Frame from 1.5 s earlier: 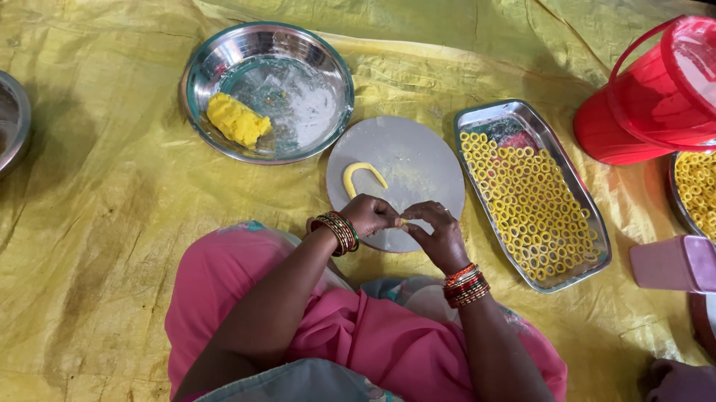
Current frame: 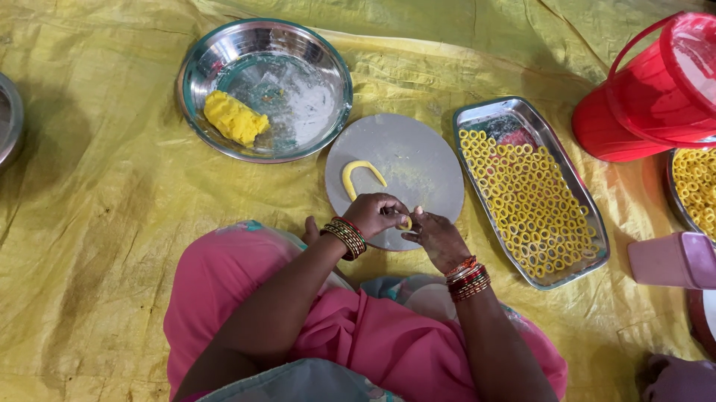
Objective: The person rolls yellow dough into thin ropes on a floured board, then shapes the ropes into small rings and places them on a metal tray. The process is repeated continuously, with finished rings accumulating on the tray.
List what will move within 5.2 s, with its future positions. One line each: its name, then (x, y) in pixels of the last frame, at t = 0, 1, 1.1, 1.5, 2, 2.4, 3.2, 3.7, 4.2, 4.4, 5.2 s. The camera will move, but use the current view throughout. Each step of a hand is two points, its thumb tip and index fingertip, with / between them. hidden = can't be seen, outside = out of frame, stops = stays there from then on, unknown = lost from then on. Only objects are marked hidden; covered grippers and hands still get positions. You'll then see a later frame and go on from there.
right hand: (418, 211)/(404, 218) (420, 215)/(410, 219) (420, 214)/(411, 220) (415, 219)/(407, 221) (416, 218)/(408, 220) (419, 215)/(409, 219) (415, 226)/(410, 221) (413, 223)/(416, 211) (411, 225)/(413, 212) stops

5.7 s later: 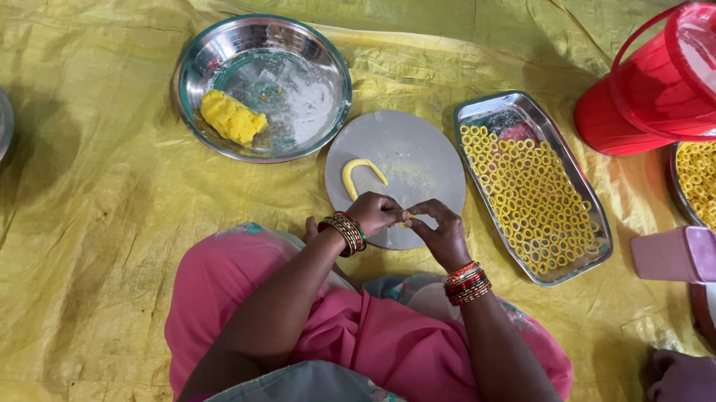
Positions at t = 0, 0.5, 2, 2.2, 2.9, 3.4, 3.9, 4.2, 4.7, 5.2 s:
small yellow dough ring: (405, 220) (402, 219) (515, 150) (511, 154) hidden hidden hidden hidden hidden hidden
small yellow dough piece: hidden hidden hidden hidden hidden (396, 178) hidden hidden hidden (426, 201)
left hand: (407, 215)/(399, 222) (404, 209)/(393, 215) (372, 231)/(377, 220) (375, 230)/(379, 218) (376, 161)/(387, 171) (380, 146)/(374, 151) (377, 134)/(367, 130) (382, 139)/(370, 134) stops
right hand: (407, 223)/(411, 211) (409, 222)/(410, 220) (513, 152)/(511, 135) (514, 157)/(509, 138) (417, 185)/(416, 173) (397, 181)/(401, 177) (397, 203)/(401, 199) (399, 200)/(406, 195) (396, 207)/(406, 196) (395, 204)/(399, 196)

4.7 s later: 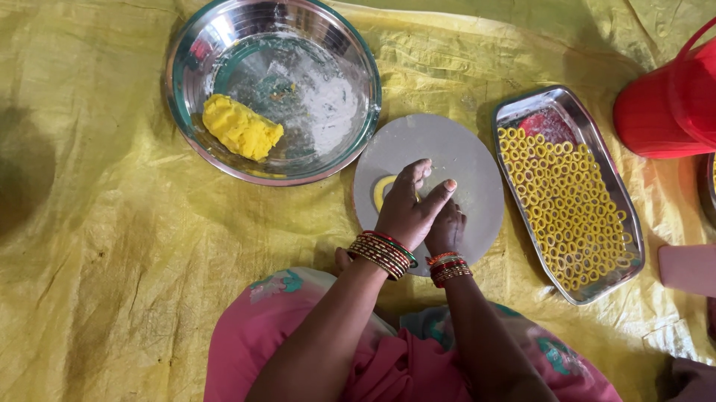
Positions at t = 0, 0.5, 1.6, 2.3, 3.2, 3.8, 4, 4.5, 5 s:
right hand: (425, 212)/(436, 199) (425, 210)/(429, 200) (434, 205)/(434, 200) (417, 161)/(435, 138) (430, 185)/(441, 159) (416, 168)/(429, 139) (436, 133)/(452, 114) (416, 159)/(437, 131) (409, 178)/(428, 149)

